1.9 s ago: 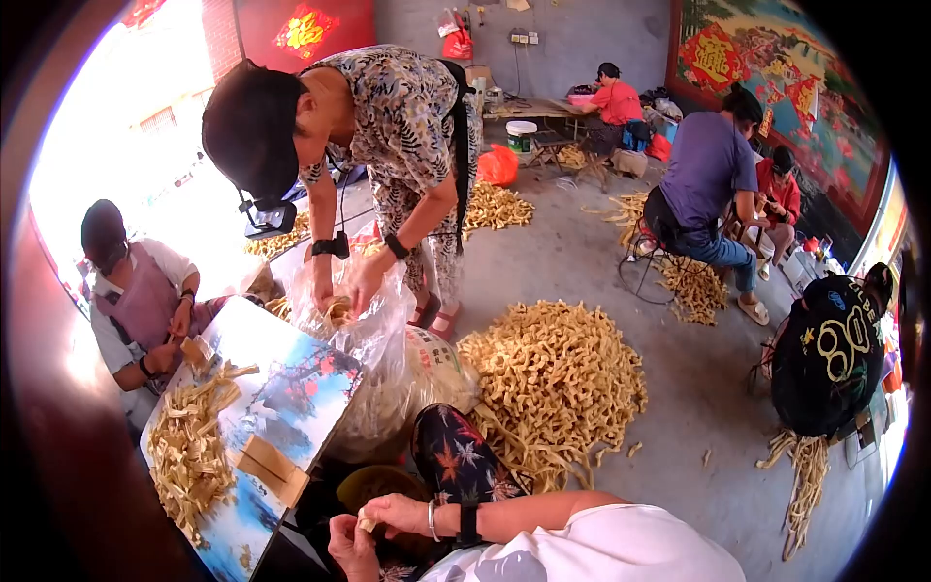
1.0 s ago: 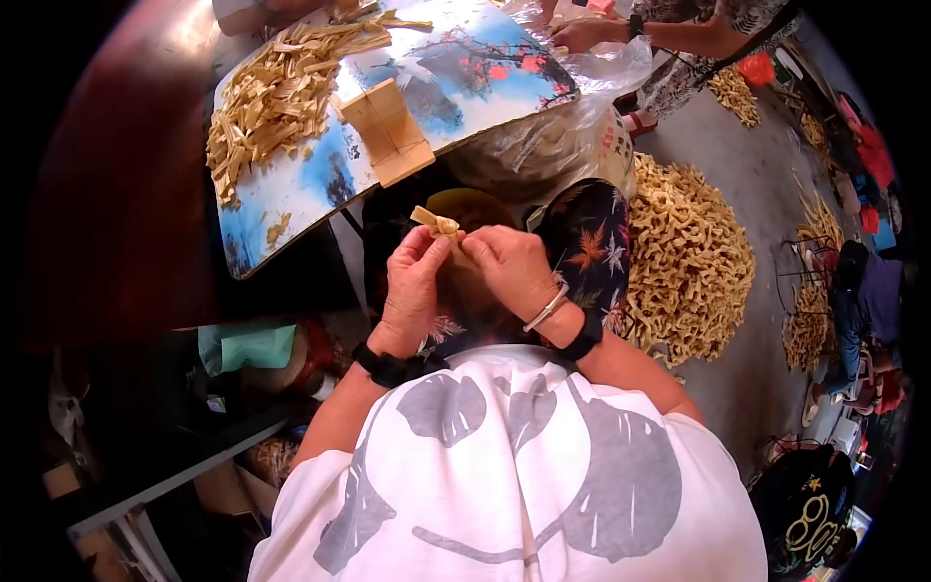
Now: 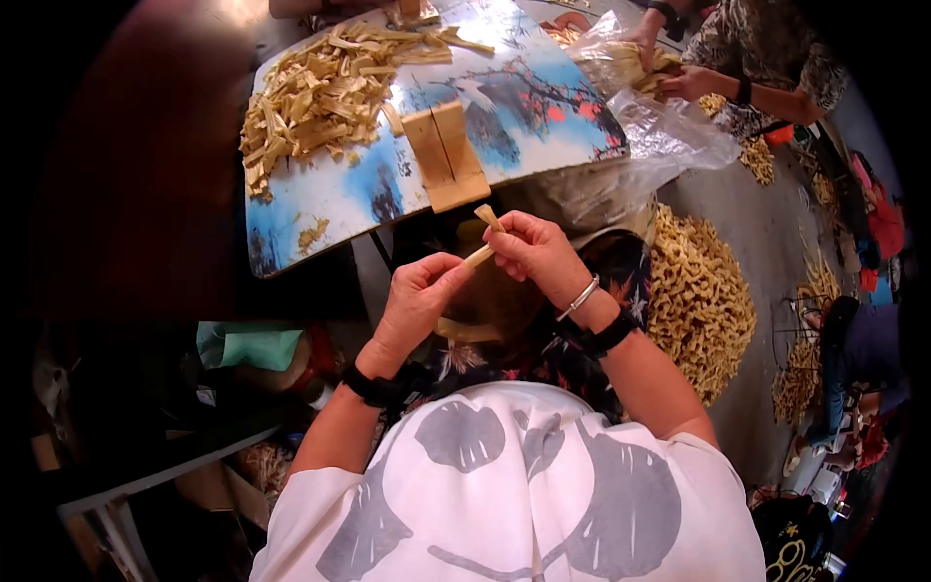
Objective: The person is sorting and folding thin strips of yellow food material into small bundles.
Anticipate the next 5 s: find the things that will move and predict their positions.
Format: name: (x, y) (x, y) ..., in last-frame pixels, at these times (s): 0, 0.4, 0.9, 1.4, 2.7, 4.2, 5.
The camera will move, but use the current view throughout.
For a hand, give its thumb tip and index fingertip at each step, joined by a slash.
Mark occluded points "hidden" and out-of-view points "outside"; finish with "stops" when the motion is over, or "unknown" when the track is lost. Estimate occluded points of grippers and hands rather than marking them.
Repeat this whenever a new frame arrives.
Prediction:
thin yellow tofu-skin strip: (482, 250) (443, 136) (403, 146) (464, 259) hidden hidden hidden
large clear plastic bag: (647, 131) (647, 131) (647, 131) (647, 131) (639, 188) (647, 170) (668, 179)
bundle of long yellow tofu-skin strips: (640, 70) (640, 70) (640, 70) (640, 70) (640, 70) (640, 70) (700, 74)
left hand: (464, 267)/(471, 267) (421, 143)/(419, 150) (403, 149)/(407, 160) (470, 262)/(470, 262) (584, 222)/(573, 211) (577, 190)/(572, 192) (605, 193)/(602, 183)
right hand: (491, 229)/(490, 236) (470, 118)/(474, 125) (508, 159)/(507, 157) (660, 121)/(679, 92) (554, 276)/(556, 268) (642, 177)/(666, 158) (716, 113)/(730, 93)

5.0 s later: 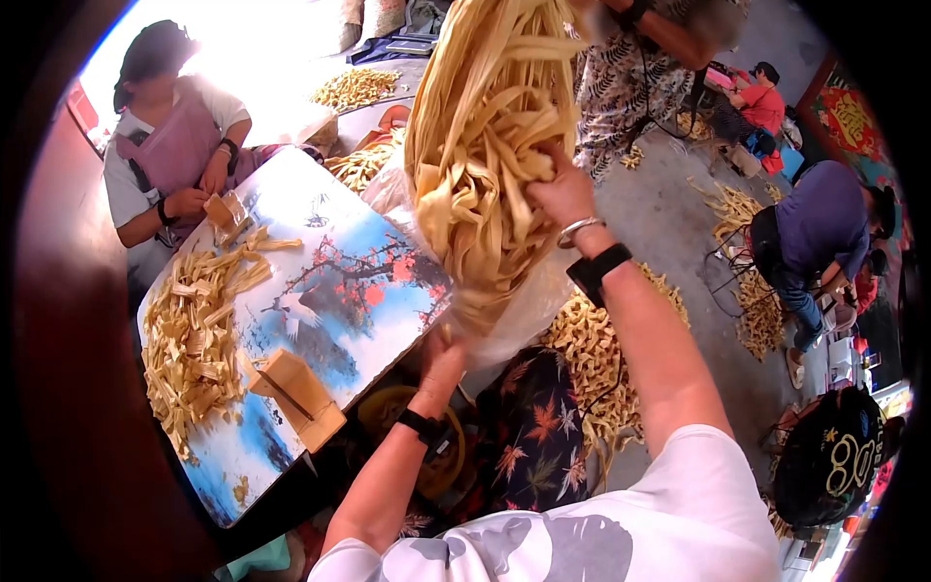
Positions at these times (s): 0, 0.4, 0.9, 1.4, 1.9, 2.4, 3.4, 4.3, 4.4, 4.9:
thin yellow tofu-skin strip: hidden (456, 331) (454, 338) (452, 348) (446, 356) (445, 359) (444, 365) (441, 401) (440, 427) (427, 496)
large clear plastic bag: (502, 306) (504, 285) (485, 301) (469, 272) (472, 282) (470, 272) (469, 262) (467, 274) stops
bundle of long yellow tofu-skin strips: (487, 160) (516, 117) (512, 177) (525, 160) (548, 136) (576, 129) (565, 174) (572, 189) stops
left hand: (459, 334)/(454, 322) (462, 334)/(453, 322) (462, 339)/(448, 318) (461, 355)/(436, 320) (455, 361)/(431, 328) (453, 364)/(431, 331) (453, 368)/(431, 335) (458, 397)/(448, 372) (413, 407)/(445, 383) (398, 478)/(424, 484)
right hand: (530, 182)/(537, 146) (552, 110)/(564, 75) (525, 292)/(547, 248) (493, 277)/(494, 249) (588, 131)/(581, 132) (615, 101)/(606, 99) (589, 125)/(583, 125) (536, 341)/(527, 346) (490, 405)/(486, 395) (416, 501)/(411, 495)

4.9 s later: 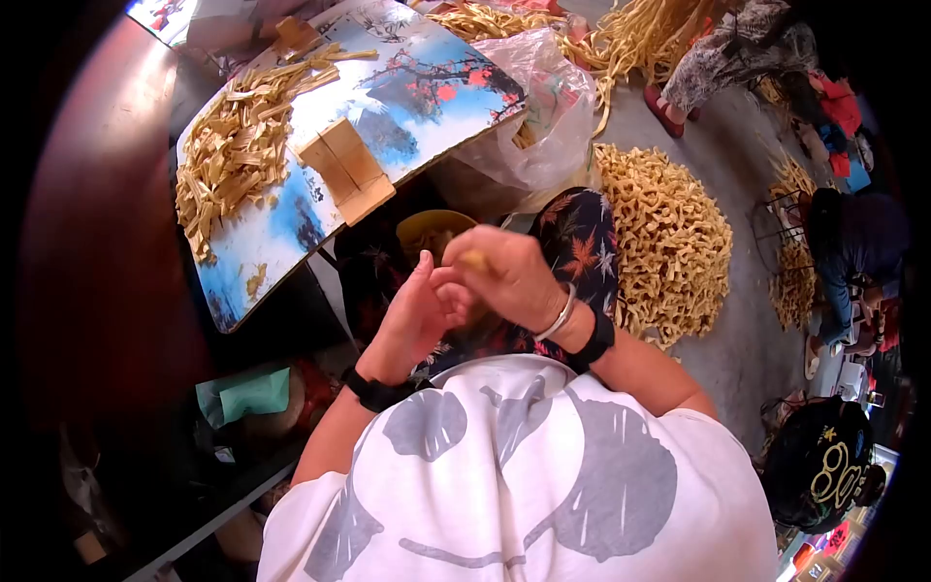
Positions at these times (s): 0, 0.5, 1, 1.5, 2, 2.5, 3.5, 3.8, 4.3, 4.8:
thin yellow tofu-skin strip: (473, 262) (470, 312) (470, 292) (471, 273) (461, 253) (466, 259) (483, 253) (483, 239) (471, 266) (454, 267)
left hand: (438, 259)/(464, 272) (453, 315)/(455, 308) (459, 294)/(466, 270) (456, 273)/(459, 276) (441, 253)/(446, 239) (475, 284)/(484, 280) (469, 269)/(475, 273) (477, 269)/(478, 284) (462, 280)/(465, 297) (450, 281)/(455, 296)
right hand: (459, 266)/(455, 258) (471, 306)/(466, 296) (469, 287)/(468, 288) (476, 261)/(464, 272) (484, 264)/(487, 273) (464, 263)/(455, 246) (485, 245)/(492, 244) (474, 252)/(485, 256) (467, 248)/(478, 254) (459, 255)/(453, 262)

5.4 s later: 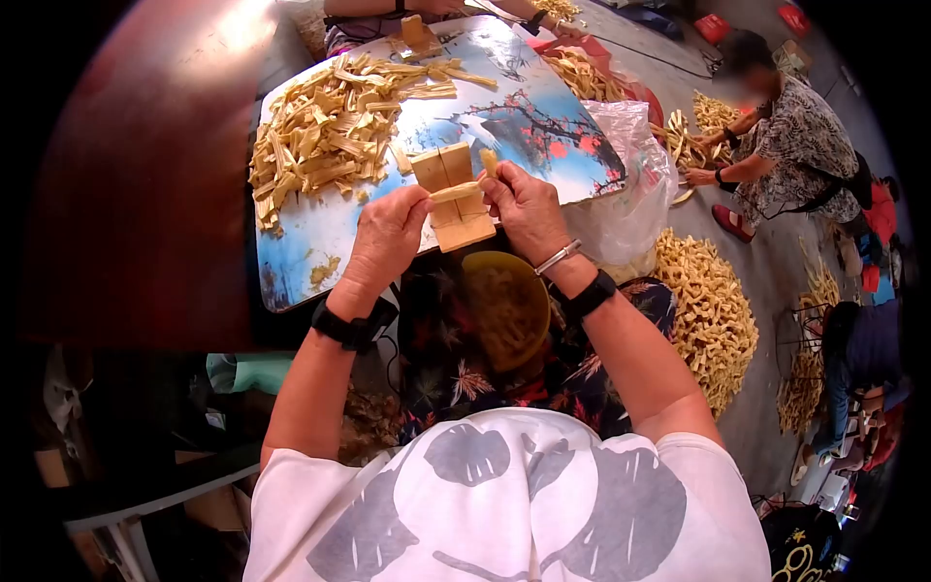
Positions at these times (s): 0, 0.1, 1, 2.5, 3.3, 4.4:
thin yellow tofu-skin strip: (454, 192) (448, 178) (455, 318) (541, 334) (552, 327) (547, 316)
left hand: (430, 201)/(422, 200) (425, 188)/(419, 188) (457, 276)/(472, 278) (536, 336)/(540, 340) (553, 326)/(551, 329) (538, 316)/(538, 319)
right hand: (481, 179)/(486, 186) (477, 165)/(483, 170) (512, 289)/(510, 273) (555, 317)/(556, 319) stops

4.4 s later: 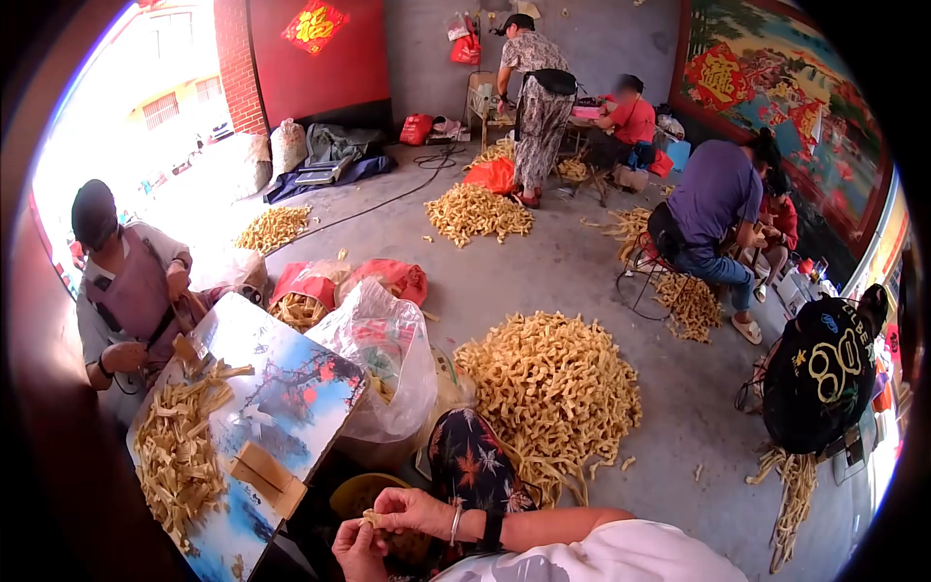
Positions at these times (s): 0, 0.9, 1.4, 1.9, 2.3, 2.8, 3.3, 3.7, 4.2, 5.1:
thin yellow tofu-skin strip: (370, 518) (365, 525) (370, 532) (375, 540) (371, 537) (372, 536) (369, 534) (378, 533) (363, 538) (341, 542)
left hand: (365, 521)/(367, 524) (366, 528)/(366, 533) (367, 534)/(367, 527) (375, 542)/(374, 529) (360, 543)/(359, 536) (361, 542)/(362, 534) (366, 538)/(358, 528) (376, 542)/(372, 537) (352, 543)/(349, 531) (357, 541)/(366, 535)
right hand: (376, 520)/(378, 518) (373, 527)/(370, 517) (371, 526)/(368, 526) (380, 524)/(379, 522) (379, 521)/(378, 527) (375, 522)/(380, 531) (378, 518)/(381, 522) (381, 525)/(382, 529) (378, 540)/(378, 540) (370, 550)/(381, 550)

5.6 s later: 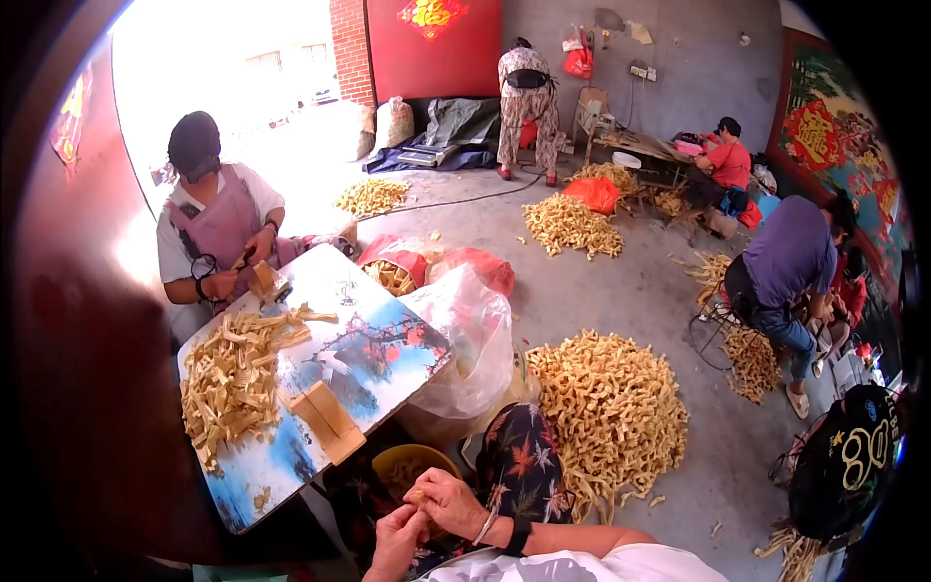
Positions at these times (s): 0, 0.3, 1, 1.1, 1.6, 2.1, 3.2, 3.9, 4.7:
thin yellow tofu-skin strip: (417, 498) (418, 499) (274, 445) (265, 445) (309, 475) (370, 487) (428, 494) (409, 493) (336, 443)
left hand: (426, 513)/(432, 523) (413, 513)/(421, 522) (281, 468)/(295, 466) (273, 466)/(287, 467) (303, 492)/(312, 504) (350, 485)/(361, 494) (388, 515)/(389, 516) (408, 500)/(399, 489) (330, 443)/(329, 438)
right hand: (413, 497)/(408, 488) (410, 508)/(415, 504) (342, 464)/(336, 459) (339, 467)/(332, 466) (324, 474)/(329, 474) (374, 466)/(372, 478) (408, 457)/(403, 473) (395, 436)/(390, 450) (347, 443)/(339, 437)

